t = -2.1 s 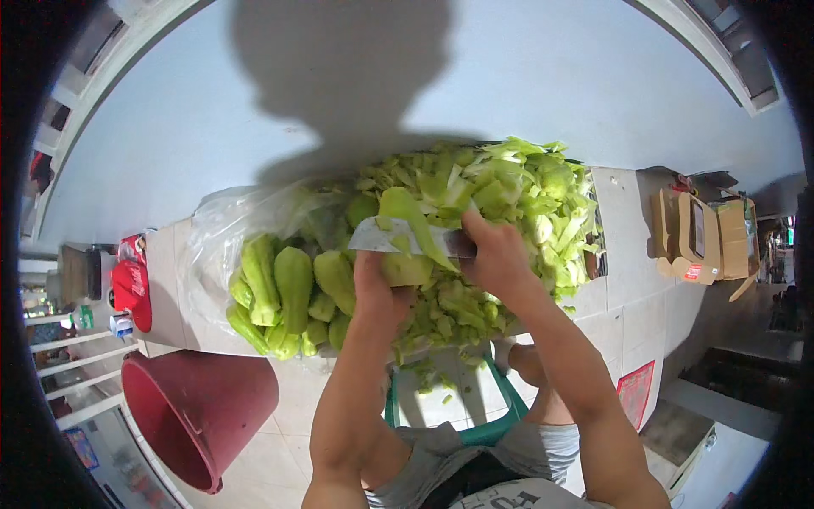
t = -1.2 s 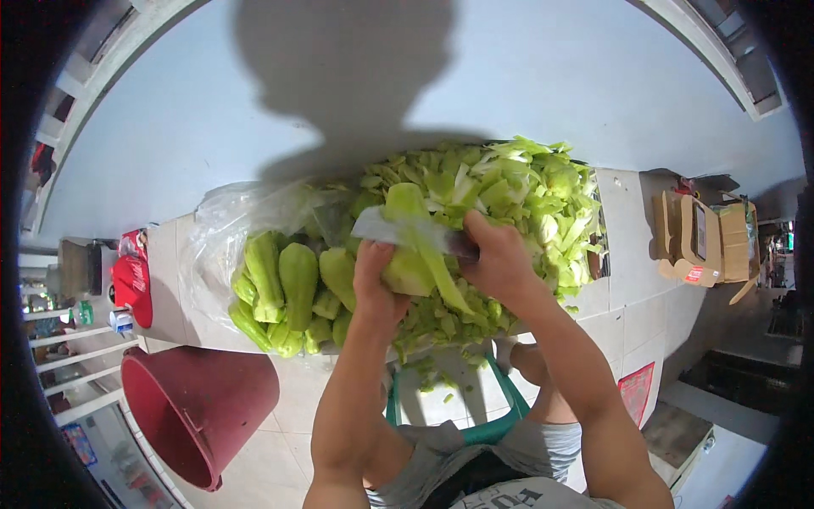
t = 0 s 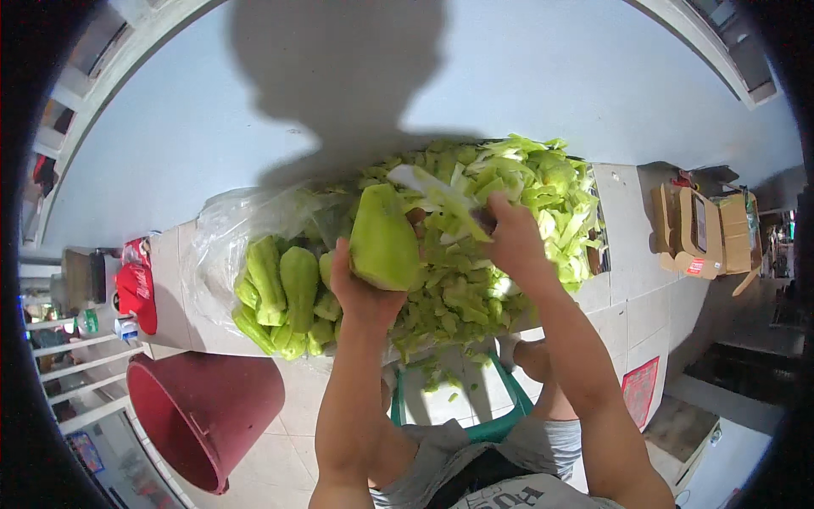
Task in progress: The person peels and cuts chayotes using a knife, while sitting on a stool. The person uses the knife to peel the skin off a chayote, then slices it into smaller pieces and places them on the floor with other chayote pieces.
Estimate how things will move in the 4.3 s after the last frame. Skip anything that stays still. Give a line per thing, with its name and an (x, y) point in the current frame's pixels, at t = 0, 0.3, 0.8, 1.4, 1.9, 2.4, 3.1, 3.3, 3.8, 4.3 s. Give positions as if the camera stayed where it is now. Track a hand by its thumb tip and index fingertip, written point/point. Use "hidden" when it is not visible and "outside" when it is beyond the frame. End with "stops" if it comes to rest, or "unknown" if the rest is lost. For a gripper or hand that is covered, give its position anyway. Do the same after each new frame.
peeled green chayote: (384, 238) (382, 237) (388, 236) (389, 233) (381, 234) (384, 241) (412, 266) (413, 263) (384, 243) (393, 240)
large steel kitchen knife: (445, 199) (404, 293) (402, 285) (407, 265) (412, 262) (412, 248) (416, 239) (427, 234) (443, 193) (395, 292)
left hand: (335, 239)/(383, 209) (344, 231)/(382, 207) (355, 225)/(391, 212) (364, 232)/(385, 213) (358, 237)/(369, 208) (344, 245)/(364, 207) (376, 254)/(392, 219) (386, 256)/(401, 219) (345, 233)/(388, 208) (354, 233)/(394, 212)
right hand: (483, 231)/(498, 215) (447, 259)/(461, 252) (454, 254)/(464, 249) (456, 251)/(465, 238) (454, 253)/(466, 239) (464, 249)/(467, 233) (461, 246)/(468, 229) (471, 235)/(480, 222) (481, 222)/(491, 212) (438, 266)/(451, 255)

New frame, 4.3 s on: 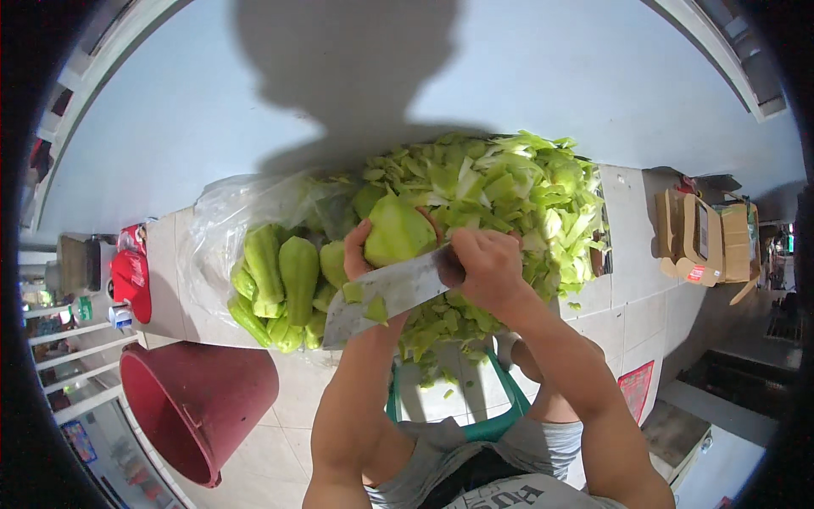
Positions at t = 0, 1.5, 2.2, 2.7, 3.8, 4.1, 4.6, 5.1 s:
peeled green chayote: (398, 233) (397, 229) (404, 237) (406, 241) (383, 223) (387, 226) (397, 244) (405, 255)
large steel kitchen knife: (398, 288) (412, 255) (420, 255) (457, 189) (415, 253) (426, 245) (429, 239) (427, 237)
left hand: (358, 224)/(401, 204) (354, 233)/(393, 206) (355, 245)/(395, 221) (370, 238)/(418, 203) (351, 227)/(382, 196) (362, 227)/(389, 204) (367, 237)/(391, 206) (374, 249)/(388, 218)
right hand: (444, 262)/(458, 251) (457, 247)/(471, 233) (461, 246)/(471, 231) (491, 221)/(498, 213) (464, 242)/(478, 233) (466, 240)/(479, 227) stops

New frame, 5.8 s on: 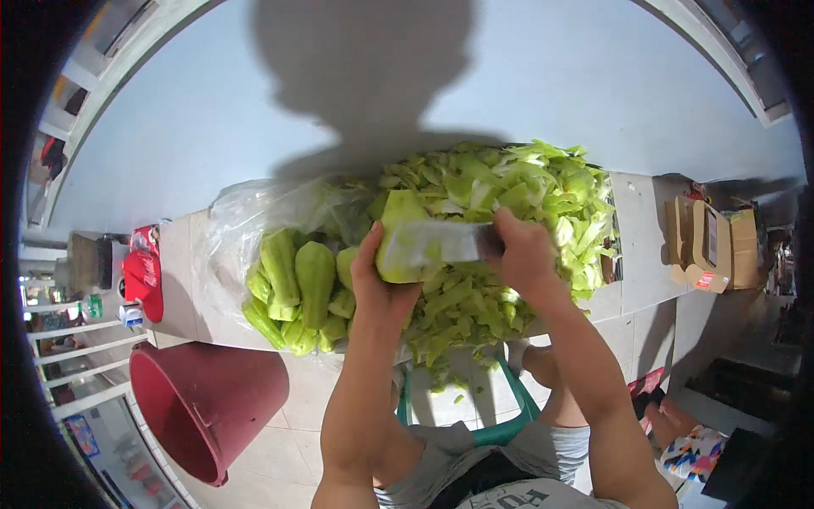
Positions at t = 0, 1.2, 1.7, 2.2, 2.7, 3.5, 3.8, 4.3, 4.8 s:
peeled green chayote: (406, 237) (407, 238) (425, 260) (410, 243) (414, 236) (396, 239) (420, 258) (419, 249) (404, 242)
large steel kitchen knife: (446, 242) (442, 245) (445, 233) (456, 217) (424, 293) (437, 253) (448, 227) (475, 199) (419, 302)
left hand: (373, 226)/(400, 214) (373, 234)/(397, 218) (402, 255)/(420, 225) (372, 229)/(409, 211) (377, 225)/(422, 213) (359, 229)/(398, 216) (380, 241)/(411, 227) (377, 229)/(427, 217) (368, 222)/(410, 207)
right hand: (485, 239)/(501, 229) (480, 252)/(489, 234) (484, 241)/(495, 228) (489, 238)/(501, 223) (468, 262)/(483, 253) (473, 252)/(487, 238) (479, 248)/(491, 232) (499, 237)/(506, 223) (466, 270)/(476, 261)

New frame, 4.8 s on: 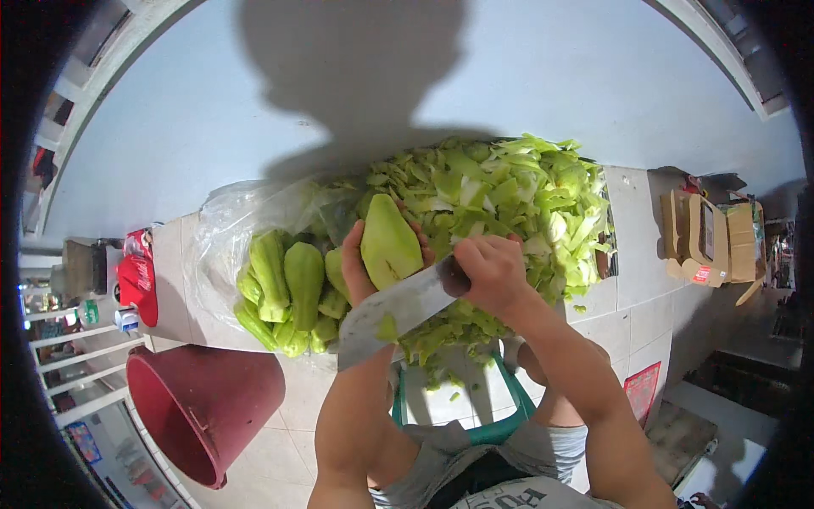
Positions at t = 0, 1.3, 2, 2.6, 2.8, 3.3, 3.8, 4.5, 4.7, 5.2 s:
peeled green chayote: (390, 242) (394, 250) (383, 225) (385, 236) (388, 239) (412, 229) (409, 235) (408, 232) (421, 230) (422, 233)
large steel kitchen knife: (407, 303) (439, 204) (450, 233) (432, 237) (403, 227) (464, 193) (470, 201) (440, 185) (460, 183) (437, 181)
left hand: (353, 222)/(396, 206) (358, 233)/(411, 216) (336, 215)/(361, 199) (344, 225)/(366, 206) (347, 227)/(369, 208) (402, 236)/(391, 207) (402, 247)/(386, 206) (405, 239)/(391, 208) (405, 237)/(392, 208) (412, 237)/(399, 210)
right hand: (455, 269)/(465, 260) (480, 238)/(489, 223) (453, 258)/(465, 248) (436, 280)/(442, 271) (432, 274)/(438, 264) (462, 253)/(469, 240) (456, 271)/(466, 251) (449, 269)/(461, 242) (447, 268)/(463, 244) (443, 271)/(458, 250)

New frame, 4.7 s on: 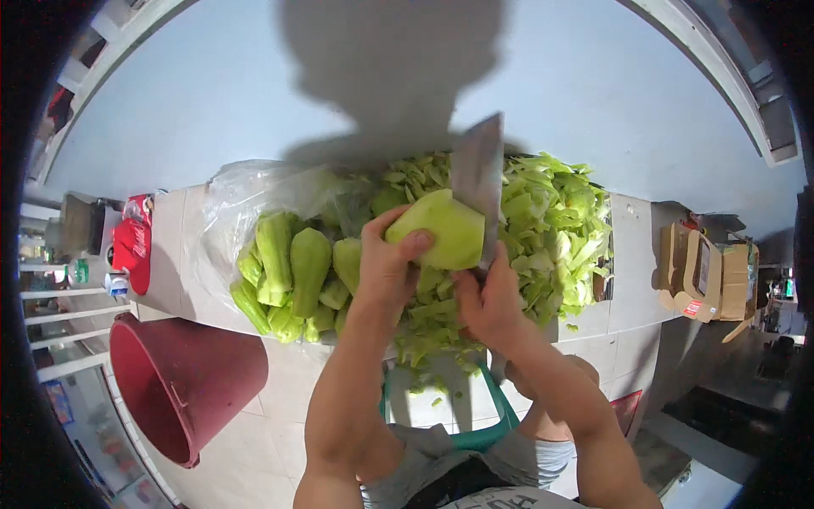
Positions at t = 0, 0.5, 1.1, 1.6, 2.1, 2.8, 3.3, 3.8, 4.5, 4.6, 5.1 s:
peeled green chayote: (439, 230) (439, 233) (444, 230) (443, 236) (443, 236) (446, 239) (450, 238) (453, 226) (447, 225) (452, 222) (465, 220)
large steel kitchen knife: (481, 191) (458, 186) (460, 181) (438, 183) (433, 190) (441, 194) (434, 192) (444, 185) (425, 186) (441, 182) (454, 181)
left hand: (425, 235)/(412, 205) (431, 236)/(418, 208) (428, 240)/(425, 205) (435, 257)/(437, 212) (448, 252)/(436, 221) (457, 256)/(446, 230) (457, 258)/(433, 228) (460, 236)/(451, 231) (460, 229)/(450, 229) (455, 223)/(449, 220) (456, 217)/(445, 221)
right hand: (458, 271)/(476, 249) (453, 273)/(470, 255) (455, 271)/(466, 247) (454, 273)/(471, 249) (455, 276)/(467, 249) (460, 276)/(475, 257) (468, 272)/(474, 257) (466, 261)/(469, 252) (462, 258)/(465, 258) stops

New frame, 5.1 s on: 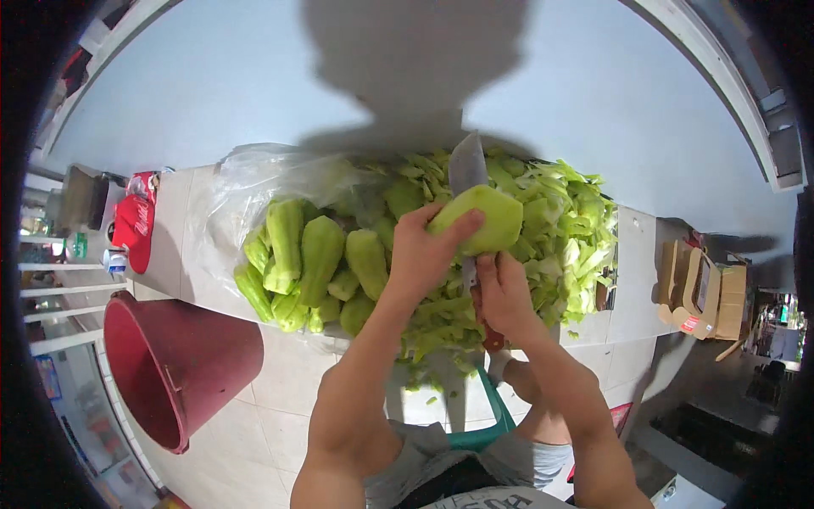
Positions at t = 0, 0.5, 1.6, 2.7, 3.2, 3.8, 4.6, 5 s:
peeled green chayote: (480, 220) (486, 220) (456, 222) (476, 226) (463, 220) (464, 220) (457, 226) (458, 228)
large steel kitchen knife: (469, 181) (482, 174) (415, 220) (468, 183) (451, 181) (444, 183) (435, 186) (416, 200)
left hand: (473, 216)/(458, 220) (386, 185)/(417, 186) (444, 239)/(458, 216) (464, 228)/(459, 199) (465, 231)/(453, 210) (473, 239)/(446, 214) (454, 232)/(446, 213) (455, 229)/(449, 204)
right hand: (476, 254)/(476, 263) (481, 256)/(484, 246) (498, 255)/(510, 244) (475, 269)/(472, 270) (469, 265)/(469, 261) (474, 268)/(473, 267) (459, 275)/(462, 270) (452, 276)/(454, 269)

